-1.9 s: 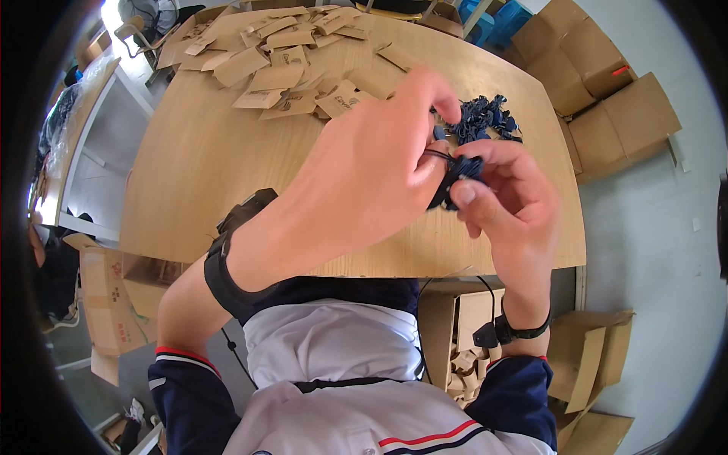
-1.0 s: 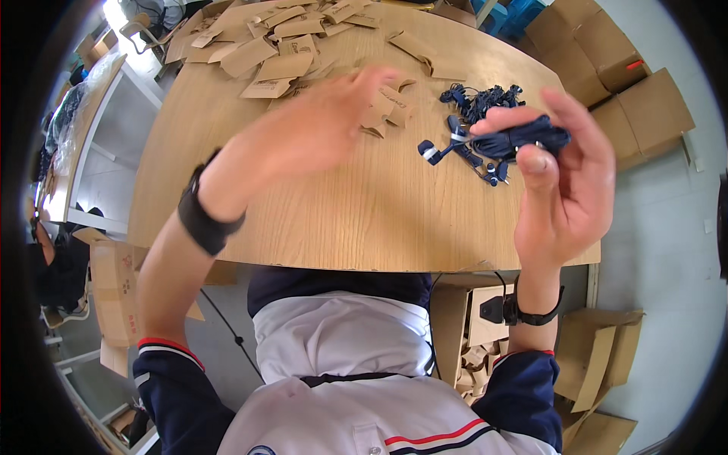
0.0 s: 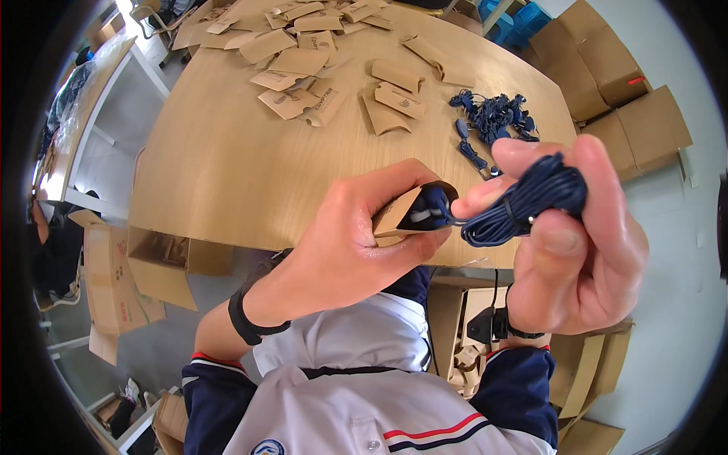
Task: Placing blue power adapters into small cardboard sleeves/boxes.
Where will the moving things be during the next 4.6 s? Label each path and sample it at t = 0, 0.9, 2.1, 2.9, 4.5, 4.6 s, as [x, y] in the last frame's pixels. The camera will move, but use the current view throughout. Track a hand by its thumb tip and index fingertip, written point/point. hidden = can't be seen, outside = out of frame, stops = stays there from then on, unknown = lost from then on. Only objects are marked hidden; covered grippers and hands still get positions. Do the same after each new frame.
brown cardboard pillow box: [407, 213] [384, 251] [436, 257] [471, 262] [442, 284] [442, 285]
left hand: [438, 232]/[436, 203] [415, 262]/[421, 255] [436, 230]/[434, 175] [408, 282]/[429, 260] [412, 294]/[478, 241] [410, 302]/[480, 245]
right hand: [567, 241]/[581, 117] [417, 261]/[408, 233] [439, 252]/[454, 235] [461, 268]/[421, 246] [460, 263]/[459, 233] [457, 267]/[455, 239]

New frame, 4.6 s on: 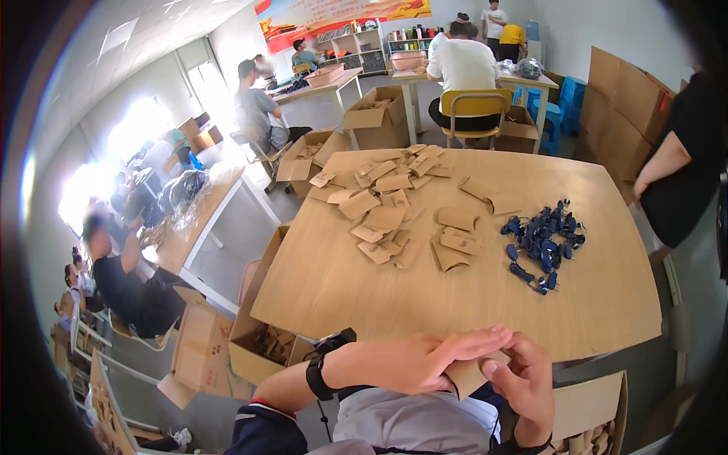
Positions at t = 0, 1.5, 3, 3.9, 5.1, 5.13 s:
brown cardboard pillow box: [472, 373] [457, 422] hidden hidden hidden hidden
navy blue coiled earphones: [522, 273] [522, 273] [522, 273] [477, 336] [483, 344] [488, 344]
left hand: [453, 388]/[500, 343] [467, 407]/[470, 410] [410, 343]/[408, 329] [475, 355]/[473, 319] [466, 346]/[469, 337] [469, 345]/[471, 336]
right hand: [489, 361]/[488, 342] [453, 446]/[433, 417] [567, 302]/[565, 294] [505, 325]/[506, 297] [482, 349]/[486, 331] [484, 348]/[487, 330]

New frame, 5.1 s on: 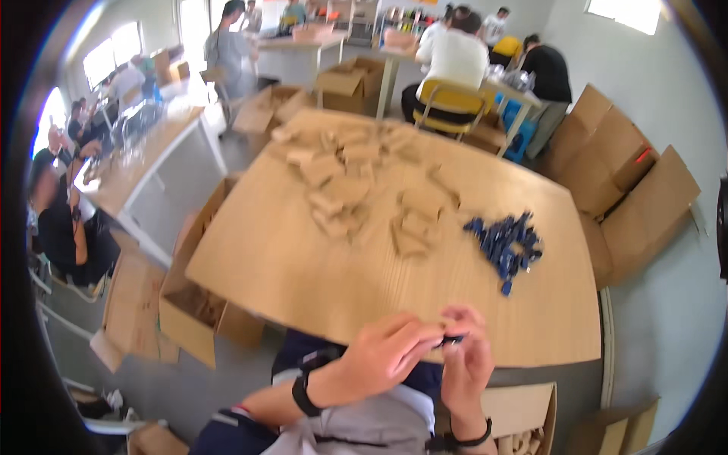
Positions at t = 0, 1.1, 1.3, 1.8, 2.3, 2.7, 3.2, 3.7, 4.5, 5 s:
navy blue coiled earphones: [449, 340] [548, 264] [537, 284] [499, 295] [486, 306] [416, 332] [387, 335] hidden hidden hidden
brown cardboard pillow box: [331, 224] [353, 256] [427, 319] [419, 347] [399, 345] [393, 336] [378, 342] [379, 316] [398, 303] [441, 338]
left hand: [431, 339]/[436, 330] [361, 269]/[377, 248] [435, 338]/[439, 314] [434, 366]/[434, 342] [423, 358]/[428, 338] [419, 358]/[431, 332] [400, 360]/[410, 344] [394, 330]/[413, 324] [381, 342]/[377, 315] [393, 346]/[403, 336]
right hand: [444, 343]/[450, 325] [534, 266]/[549, 237] [512, 292]/[524, 264] [490, 295]/[482, 278] [480, 314]/[469, 291] [422, 329]/[404, 319] [405, 355]/[385, 337] [418, 342]/[428, 309] [398, 349]/[402, 334] [438, 336]/[414, 328]

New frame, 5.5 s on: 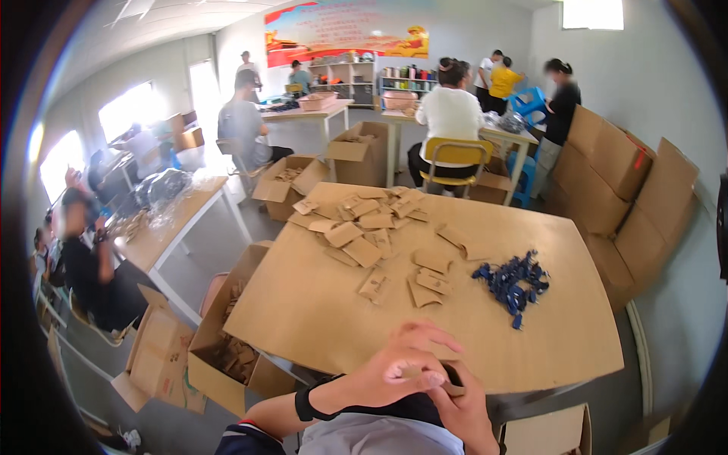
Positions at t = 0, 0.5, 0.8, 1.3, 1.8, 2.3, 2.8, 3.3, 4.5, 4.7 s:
brown cardboard pillow box: [448, 380] [464, 391] [490, 355] [465, 373] [467, 363] [459, 343] [462, 415] [441, 441] hidden hidden
left hand: [439, 389]/[430, 391] [462, 399]/[472, 347] [469, 388]/[489, 368] [454, 391]/[486, 347] [464, 356]/[474, 355] [451, 362]/[461, 352] [446, 410]/[458, 406] [430, 448]/[450, 435] [414, 375]/[427, 347] [410, 377]/[425, 352]
right hand: [423, 385]/[429, 375] [441, 399]/[440, 381] [477, 370]/[475, 348] [477, 373]/[485, 357] [470, 370]/[481, 361] [461, 371]/[469, 366] [436, 411]/[442, 394] outside/[426, 453] [532, 322]/[536, 308] [512, 292]/[513, 281]

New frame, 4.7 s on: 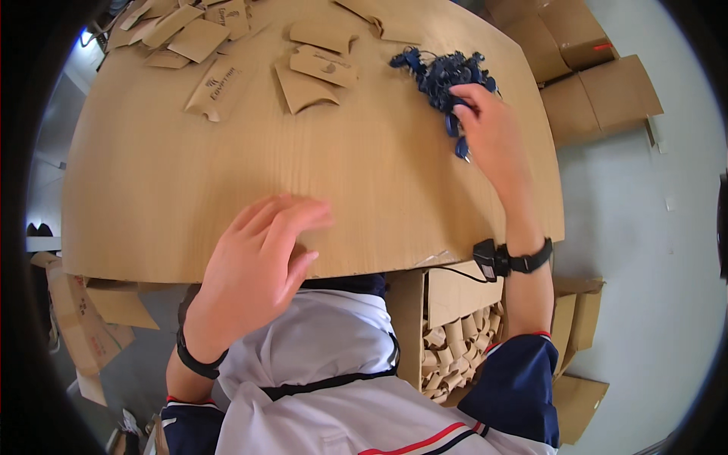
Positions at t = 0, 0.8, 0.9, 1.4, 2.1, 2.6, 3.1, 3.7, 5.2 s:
navy blue coiled earphones: [460, 105] [538, 31] [544, 51] [464, 133] [525, 76] [590, 18] hidden [351, 314] hidden
brown cardboard pillow box: [215, 89] [215, 89] [215, 89] [215, 89] [215, 89] [205, 92] [306, 224] [302, 302] [266, 195]
left hand: [301, 255]/[321, 209] [500, 61]/[511, 35] [486, 53]/[506, 27] [485, 93]/[458, 44] [311, 143]/[308, 71] [188, 121]/[196, 90] [345, 257]/[344, 223] [372, 349]/[377, 277] [238, 171]/[334, 156]
right hand: [460, 105]/[461, 89] [659, 125]/[626, 60] [668, 138]/[630, 65] [493, 110]/[485, 71] [515, 87]/[534, 52] [602, 29]/outside unknown

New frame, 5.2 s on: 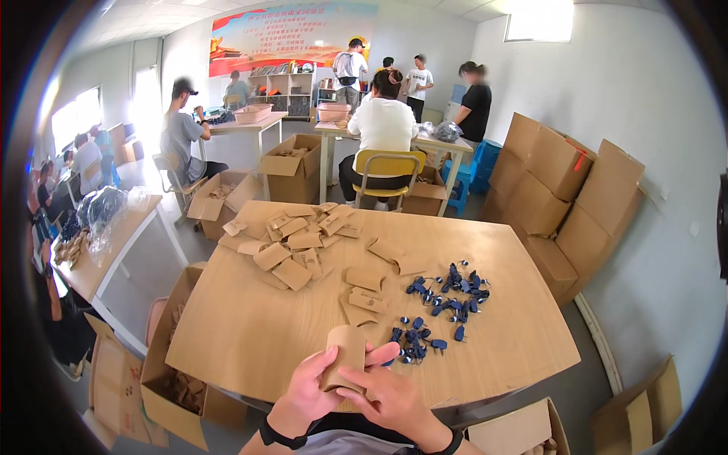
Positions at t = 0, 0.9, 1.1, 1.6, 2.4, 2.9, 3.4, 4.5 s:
brown cardboard pillow box: [345, 358] [366, 382] [372, 389] [359, 373] [376, 384] [365, 393] [370, 388] [364, 391]
left hand: [335, 347]/[373, 345] [361, 400]/[361, 390] [378, 387]/[375, 371] [360, 377]/[358, 360] [364, 384]/[365, 370] [366, 391]/[361, 379] [366, 389]/[361, 381] [359, 381]/[357, 374]
right hand: [342, 392]/[344, 371] [373, 407]/[375, 398] [399, 381]/[396, 375] [382, 379]/[383, 369] [383, 386]/[393, 375] [379, 393]/[386, 382] [379, 393]/[385, 383] [371, 381]/[373, 373]

